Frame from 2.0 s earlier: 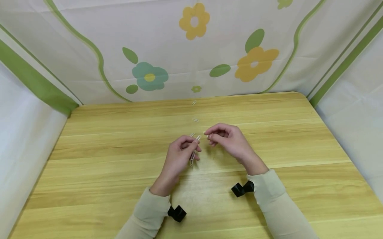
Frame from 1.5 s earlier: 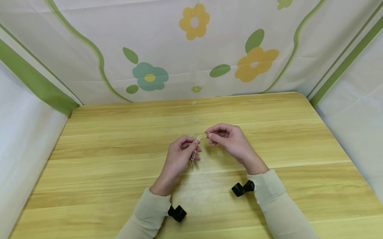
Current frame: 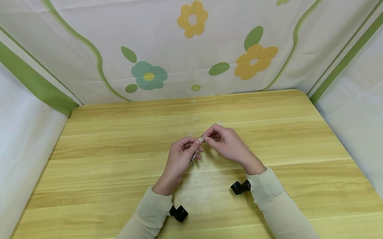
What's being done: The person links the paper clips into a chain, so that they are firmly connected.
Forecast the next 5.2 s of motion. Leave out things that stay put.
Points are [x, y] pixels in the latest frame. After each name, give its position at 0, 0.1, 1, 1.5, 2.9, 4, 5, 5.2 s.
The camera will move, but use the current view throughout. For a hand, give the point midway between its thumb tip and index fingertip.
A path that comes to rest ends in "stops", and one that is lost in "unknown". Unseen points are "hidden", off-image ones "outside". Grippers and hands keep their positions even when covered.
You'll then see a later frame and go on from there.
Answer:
white paper clip: hidden hidden hidden hidden [234, 138] [212, 133] [202, 140] [201, 141]
right hand: [204, 140] [205, 141] [206, 138] [218, 126] [235, 139] [213, 132] [203, 140] [202, 142]

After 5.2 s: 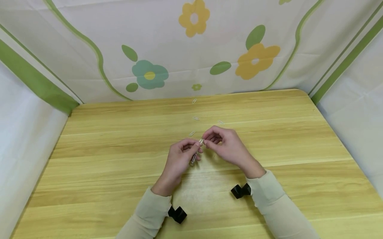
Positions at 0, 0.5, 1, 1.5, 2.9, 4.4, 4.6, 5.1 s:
white paper clip: [225, 137] [225, 137] [225, 137] [225, 137] [221, 137] [207, 141] stops
right hand: [203, 142] [209, 142] [211, 140] [212, 140] [224, 138] [207, 140] [208, 140] [207, 143]

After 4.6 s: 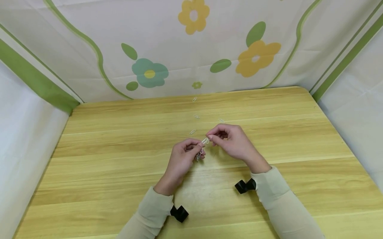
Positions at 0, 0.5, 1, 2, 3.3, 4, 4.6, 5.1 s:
chain of white paper clips: [200, 152] [200, 152] [198, 152] [204, 151] [133, 144] [163, 140] [196, 144] [199, 146]
white paper clip: [207, 139] [207, 141] [206, 143] [208, 144] [124, 127] [164, 128] hidden hidden
white paper clip: hidden hidden hidden hidden [186, 144] [192, 141] [202, 135] [202, 135]
left hand: [204, 146] [203, 145] [202, 144] [207, 147] [123, 129] [163, 130] [197, 137] [201, 138]
right hand: [208, 138] [208, 141] [208, 142] [210, 141] [184, 144] [192, 144] [205, 135] [204, 134]

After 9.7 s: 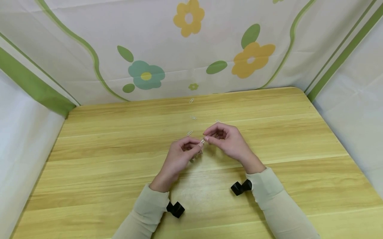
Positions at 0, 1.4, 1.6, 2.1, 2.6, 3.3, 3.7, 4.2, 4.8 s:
chain of white paper clips: [199, 150] [195, 148] [196, 148] [195, 148] [192, 145] [193, 145] [195, 146] stops
white paper clip: [218, 121] [216, 131] [216, 134] [216, 136] [207, 135] [204, 134] stops
left hand: [202, 145] [198, 142] [198, 143] [197, 142] [194, 140] [196, 139] [197, 140] [199, 141] [200, 142]
right hand: [205, 137] [219, 132] [219, 136] [217, 136] [208, 134] [206, 133] stops

